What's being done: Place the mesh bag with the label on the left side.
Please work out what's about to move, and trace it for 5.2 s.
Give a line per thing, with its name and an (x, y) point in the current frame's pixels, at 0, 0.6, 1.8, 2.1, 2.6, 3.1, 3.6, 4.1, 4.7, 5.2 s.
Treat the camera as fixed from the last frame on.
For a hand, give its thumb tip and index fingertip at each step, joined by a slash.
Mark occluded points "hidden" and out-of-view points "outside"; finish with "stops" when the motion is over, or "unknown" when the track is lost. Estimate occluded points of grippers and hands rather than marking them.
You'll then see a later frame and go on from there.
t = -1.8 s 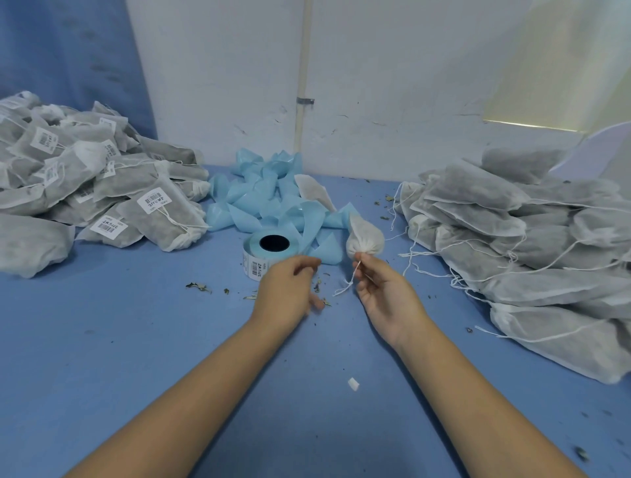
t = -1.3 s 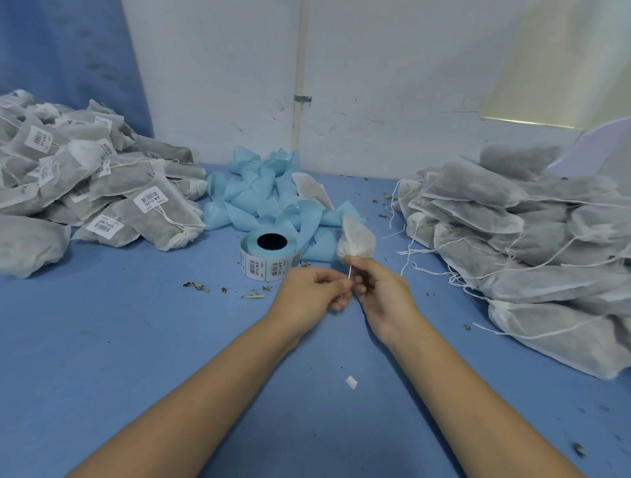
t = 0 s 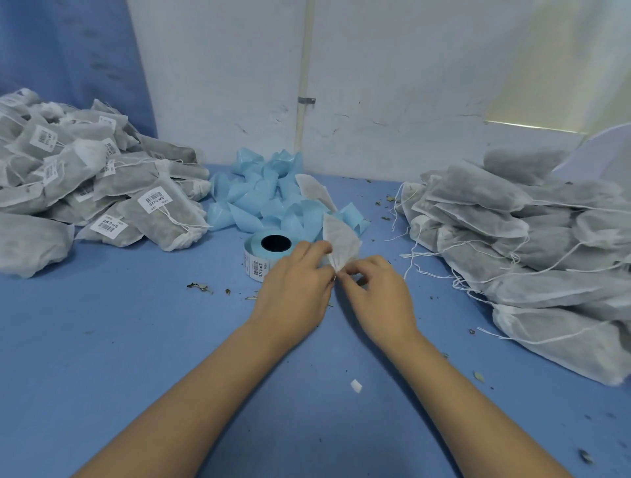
filled white mesh drawstring bag: (340, 242) (331, 239) (332, 254) (334, 254) (334, 258) (329, 253) stops
left hand: (325, 283)/(321, 281) (333, 258)/(337, 264) (337, 270)/(341, 269) (338, 268)/(334, 271) (334, 252)/(340, 264) (341, 264)/(340, 265) (329, 267)/(330, 276) (328, 275)/(330, 279) (324, 265)/(323, 273) (297, 296)/(305, 282)
right hand: (340, 273)/(338, 278) (346, 261)/(340, 250) (340, 277)/(342, 276) (338, 276)/(339, 272) (343, 265)/(346, 265) (346, 266)/(344, 262) (336, 277)/(338, 274) (335, 280)/(334, 278) (330, 285)/(333, 286) (328, 294)/(331, 294)

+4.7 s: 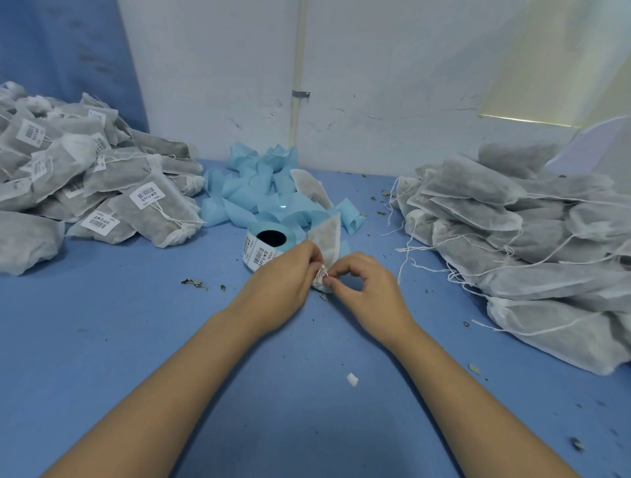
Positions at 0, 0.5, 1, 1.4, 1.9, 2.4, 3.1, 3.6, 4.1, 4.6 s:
filled white mesh drawstring bag: (324, 249) (323, 251) (324, 253) (329, 255) (326, 251) (307, 212) (328, 215) (314, 240) (326, 277) (307, 256)
left hand: (319, 260)/(319, 268) (293, 291)/(301, 277) (302, 278)/(303, 270) (307, 257)/(314, 250) (313, 261)/(320, 239) (293, 222)/(299, 184) (318, 223)/(316, 199) (292, 221)/(303, 210) (352, 288)/(336, 247) (308, 220)/(297, 211)
right hand: (326, 280)/(328, 280) (324, 289)/(327, 289) (321, 289)/(323, 290) (323, 278)/(328, 280) (335, 256)/(342, 251) (332, 248)/(341, 251) (333, 235)/(342, 238) (331, 236)/(347, 235) (370, 227)/(376, 223) (331, 235)/(334, 228)

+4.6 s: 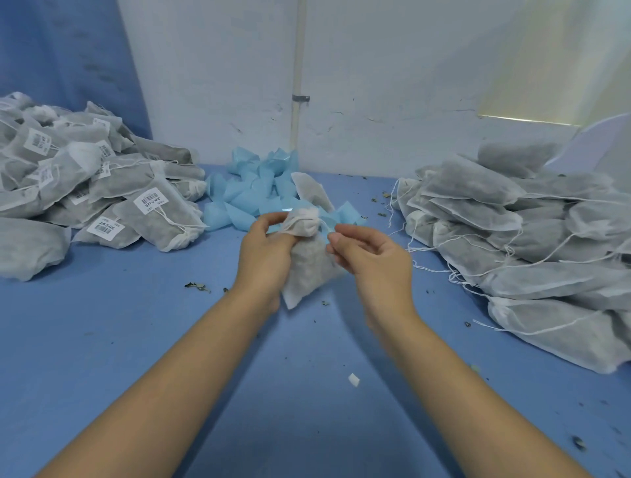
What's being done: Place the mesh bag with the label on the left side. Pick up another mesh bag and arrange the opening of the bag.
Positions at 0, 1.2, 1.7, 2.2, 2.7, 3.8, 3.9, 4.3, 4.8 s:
filled white mesh drawstring bag: (308, 258) (309, 249) (301, 247) (278, 282) (290, 281) (298, 292) (297, 292) (294, 270) (290, 242)
left hand: (308, 223)/(297, 213) (308, 227)/(302, 219) (293, 224)/(296, 215) (267, 268)/(286, 252) (276, 269)/(290, 267) (296, 286)/(316, 270) (293, 284)/(308, 271) (286, 261)/(298, 235) (289, 229)/(279, 201)
right hand: (330, 237)/(334, 230) (316, 252)/(321, 249) (349, 250)/(353, 240) (318, 284)/(310, 244) (325, 267)/(318, 269) (325, 263)/(316, 257) (331, 260)/(324, 254) (352, 258)/(350, 241) (347, 244)/(348, 241)

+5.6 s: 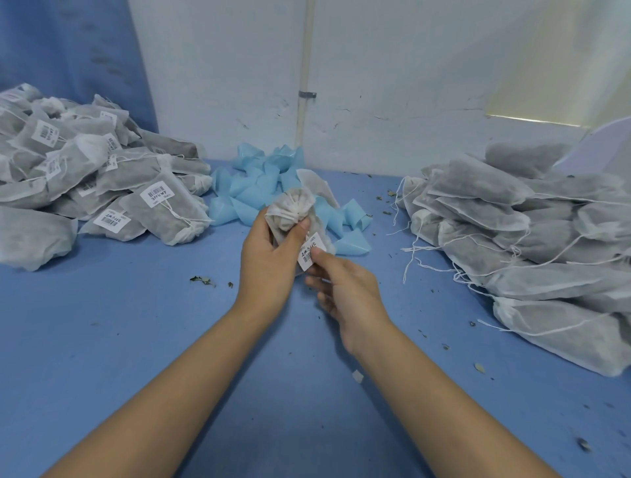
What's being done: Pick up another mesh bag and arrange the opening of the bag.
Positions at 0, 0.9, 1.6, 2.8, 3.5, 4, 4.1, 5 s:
filled white mesh drawstring bag: (300, 229) (326, 232) (122, 151) (113, 159) stops
filled white mesh drawstring bag: hidden hidden (426, 226) (427, 223) (345, 239) (357, 240) (360, 241) (366, 240)
white barcode label: (311, 251) (328, 242) hidden (107, 147) stops
left hand: (304, 219)/(301, 209) (320, 237)/(328, 238) (292, 189)/(260, 183) (348, 254)/(365, 247) (324, 252)/(334, 257) (340, 273)/(355, 263) (342, 275)/(358, 264) (342, 258)/(338, 265)
right hand: (309, 250)/(310, 259) (338, 236)/(335, 229) (346, 243)/(348, 239) (400, 226)/(393, 216) (359, 281)/(342, 288) (342, 261)/(338, 263) (346, 262)/(341, 261) (370, 254)/(365, 264)

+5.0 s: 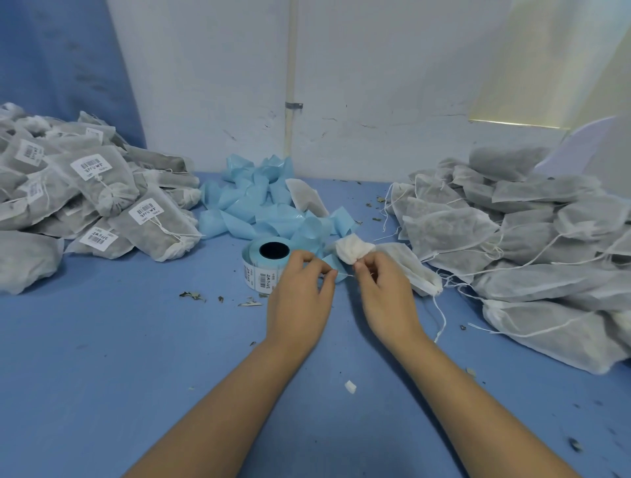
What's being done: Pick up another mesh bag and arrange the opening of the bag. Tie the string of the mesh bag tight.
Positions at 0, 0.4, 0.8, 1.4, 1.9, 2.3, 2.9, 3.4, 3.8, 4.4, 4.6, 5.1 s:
filled white mesh drawstring bag: (354, 249) (346, 240) (333, 234) (347, 264) (350, 270) (350, 262) (349, 264) (345, 272) (345, 268) (345, 265) (346, 265) (343, 271)
left hand: (332, 268)/(328, 275) (338, 265)/(346, 272) (326, 253)/(333, 238) (341, 272)/(344, 285) (323, 257)/(329, 268) (334, 265)/(341, 266) (341, 264)/(348, 271) (346, 268)/(352, 266) (336, 261)/(346, 256) (338, 263)/(345, 263) (336, 263)/(345, 263) (331, 264)/(331, 272)
right hand: (359, 262)/(355, 273) (353, 281)/(343, 249) (344, 285)/(338, 239) (359, 261)/(349, 248) (340, 268)/(339, 262) (337, 274)/(335, 276) (352, 265)/(353, 270) (363, 261)/(370, 266) (345, 268)/(344, 272) (356, 248)/(345, 274) (346, 266)/(347, 274) (367, 253)/(363, 263)

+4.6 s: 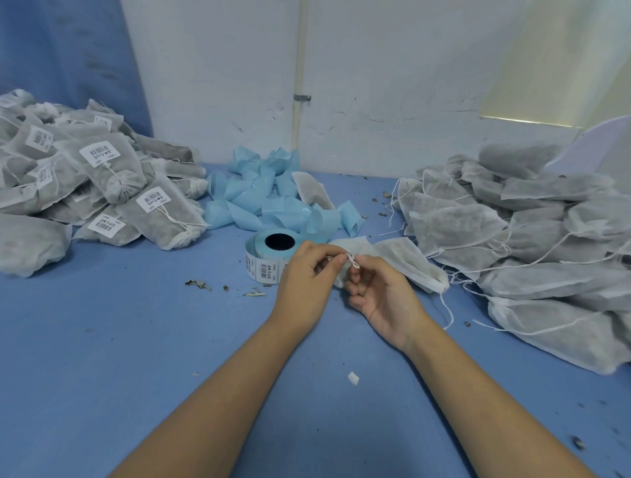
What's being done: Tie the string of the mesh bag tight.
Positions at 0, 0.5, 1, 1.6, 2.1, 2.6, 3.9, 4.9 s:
filled white mesh drawstring bag: (352, 257) (349, 264) (353, 263) (322, 244) (323, 228) (334, 226) (299, 292) (306, 281)
left hand: (342, 256)/(350, 256) (336, 257)/(336, 264) (331, 274)/(332, 265) (305, 225)/(300, 224) (293, 205)/(296, 200) (308, 213)/(315, 204) (274, 281)/(290, 281) (286, 271)/(308, 276)
right hand: (351, 258)/(353, 266) (373, 247)/(369, 256) (380, 244)/(378, 255) (371, 235)/(371, 241) (353, 241)/(351, 242) (355, 239)/(353, 240) (315, 281)/(309, 259) (337, 212)/(338, 204)

